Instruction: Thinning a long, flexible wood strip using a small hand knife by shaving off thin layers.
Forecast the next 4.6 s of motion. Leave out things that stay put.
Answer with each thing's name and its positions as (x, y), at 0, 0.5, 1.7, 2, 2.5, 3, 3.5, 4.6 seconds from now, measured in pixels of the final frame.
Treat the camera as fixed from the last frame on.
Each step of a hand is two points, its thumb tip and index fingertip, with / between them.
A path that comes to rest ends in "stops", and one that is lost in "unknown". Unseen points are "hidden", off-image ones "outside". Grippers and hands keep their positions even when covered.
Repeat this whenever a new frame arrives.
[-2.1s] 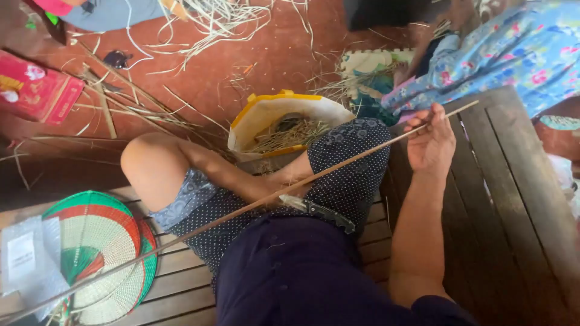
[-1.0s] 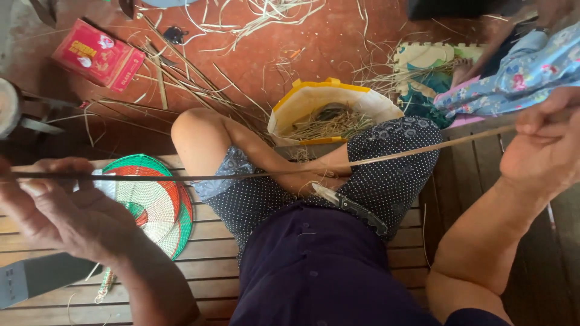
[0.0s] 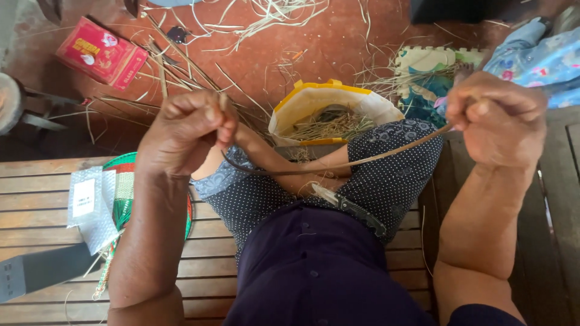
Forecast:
long thin wood strip: (317, 170) (331, 162) (320, 173) (324, 177) (322, 179) (322, 179) (323, 177) (303, 153)
left hand: (217, 114)/(217, 118) (248, 102)/(246, 112) (325, 121)/(312, 131) (329, 127)/(313, 131) (337, 138)/(321, 140) (337, 149)/(325, 144) (337, 142)/(329, 153) (300, 157)/(296, 155)
right hand: (475, 106)/(469, 89) (479, 95)/(471, 80) (386, 115)/(379, 95) (396, 117)/(385, 102) (362, 133)/(345, 124) (361, 137)/(346, 131) (352, 147)/(340, 139) (310, 155)/(309, 146)

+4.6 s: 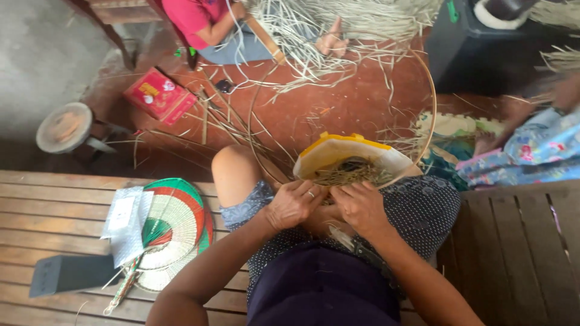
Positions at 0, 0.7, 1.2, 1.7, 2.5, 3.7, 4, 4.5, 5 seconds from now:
long thin wood strip: (328, 193) (325, 206) (271, 170) (314, 239) (298, 242) (308, 201) (313, 205) (326, 218) (287, 196)
small black-handled knife: (361, 251) (361, 251) (361, 251) (361, 251) (361, 251) (369, 239) (342, 246) (324, 254) (347, 240)
left hand: (325, 195)/(322, 194) (316, 217)/(302, 206) unknown
right hand: (334, 196)/(334, 188) (332, 216)/(332, 212) (543, 176)/(535, 171) (466, 164)/(463, 160) (456, 167)/(449, 161) (369, 222)/(359, 218) (336, 236)/(325, 227) (318, 241)/(306, 215) (345, 222)/(340, 205)

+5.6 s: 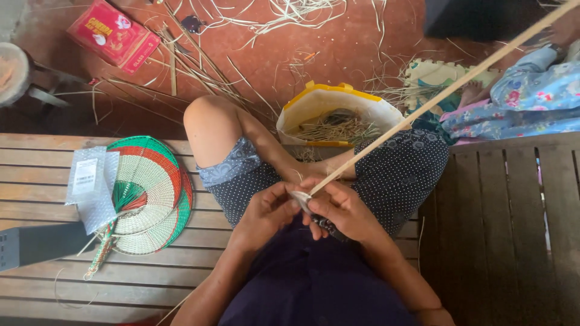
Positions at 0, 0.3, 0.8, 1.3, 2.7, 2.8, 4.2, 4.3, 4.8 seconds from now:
long thin wood strip: (335, 174) (342, 189) (339, 193) (341, 195) (296, 217) (287, 221) (304, 165) (306, 168) (296, 184)
small black-handled knife: (317, 217) (320, 226) (330, 221) (328, 224) (406, 178) (414, 169) (311, 198) (315, 196) (340, 168)
left hand: (302, 205)/(306, 194) (301, 221)/(308, 212) (301, 223)/(308, 214) (298, 230)/(304, 222) (246, 251)/(255, 242) (242, 252)/(250, 243) (294, 181)/(298, 179) (294, 183)/(297, 182) (277, 205)/(281, 202)
right hand: (312, 204)/(300, 181) (320, 217)/(311, 202) (328, 214)/(319, 195) (329, 217)/(318, 203) (406, 163)/(394, 149) (414, 153)/(402, 145) (304, 181)/(292, 159) (308, 179)/(297, 163) (337, 151)/(328, 158)

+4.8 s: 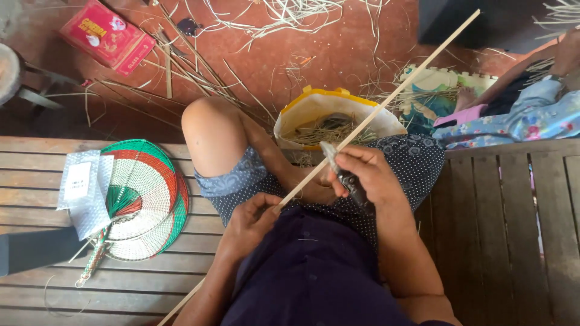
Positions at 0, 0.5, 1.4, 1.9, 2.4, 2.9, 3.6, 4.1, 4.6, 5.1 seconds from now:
long thin wood strip: (297, 188) (287, 195) (298, 200) (281, 217) (264, 217) (296, 183) (315, 193) (305, 198) (291, 209) (270, 208)
small black-handled knife: (343, 174) (385, 143) (333, 199) (371, 177) (404, 150) (345, 202) (346, 196) (344, 196) (369, 176) (405, 150)
left hand: (278, 210)/(282, 206) (256, 227)/(262, 224) (277, 220)/(282, 216) (253, 242)/(259, 239) (226, 247)/(232, 240) (277, 203)/(285, 198) (283, 221)/(292, 205) (274, 227)/(283, 210) (263, 235)/(271, 218) (233, 236)/(237, 226)
right hand: (340, 157)/(330, 163) (381, 121)/(373, 124) (327, 185)/(314, 177) (366, 162)/(358, 165) (405, 130)/(401, 134) (339, 187)/(328, 166) (341, 181)/(335, 186) (339, 181)/(328, 173) (365, 161)/(357, 160) (403, 128)/(397, 129)

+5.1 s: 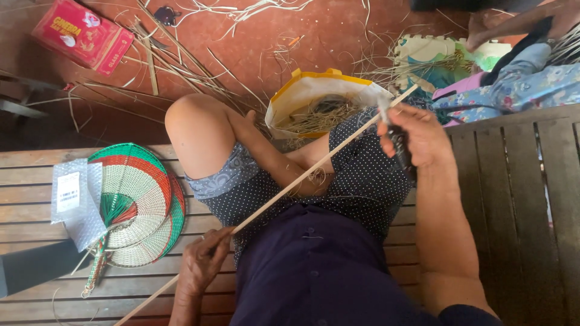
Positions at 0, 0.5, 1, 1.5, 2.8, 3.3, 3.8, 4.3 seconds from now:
long thin wood strip: (261, 210) (281, 179) (295, 183) (292, 188) (260, 207) (248, 212) (234, 224) (283, 200)
small black-handled knife: (395, 136) (368, 171) (315, 201) (332, 185) (364, 150) (370, 143) (386, 137) (344, 200)
left hand: (228, 240)/(232, 230) (250, 215)/(253, 206) (274, 210)/(276, 195) (269, 218)/(272, 200) (235, 232)/(235, 219) (224, 238)/(224, 224) (215, 244)/(216, 233) (263, 221)/(269, 217)
right hand: (392, 113)/(385, 115) (361, 153)/(347, 139) (306, 188)/(294, 178) (324, 170)/(314, 168) (358, 132)/(352, 135) (365, 122)/(358, 124) (387, 108)/(384, 109) (335, 188)/(324, 175)

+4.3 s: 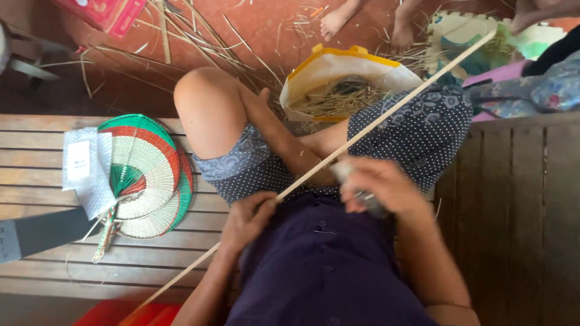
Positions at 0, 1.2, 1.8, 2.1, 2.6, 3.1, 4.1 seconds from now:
long thin wood strip: (295, 185) (255, 208) (316, 163) (321, 168) (323, 172) (323, 176) (315, 189)
small black-handled knife: (360, 191) (429, 139) (341, 196) (343, 185) (332, 197) (339, 195) (342, 197)
left hand: (273, 206)/(279, 201) (234, 224)/(238, 217) (290, 185)/(299, 172) (300, 185)/(310, 175) (300, 193)/(308, 181) (298, 200)/(307, 188) (282, 216)/(294, 204)
right hand: (351, 177)/(341, 163) (432, 116)/(425, 116) (335, 180)/(322, 158) (335, 174)/(321, 157) (326, 185)/(311, 166) (334, 182)/(318, 168) (338, 185)/(325, 174)

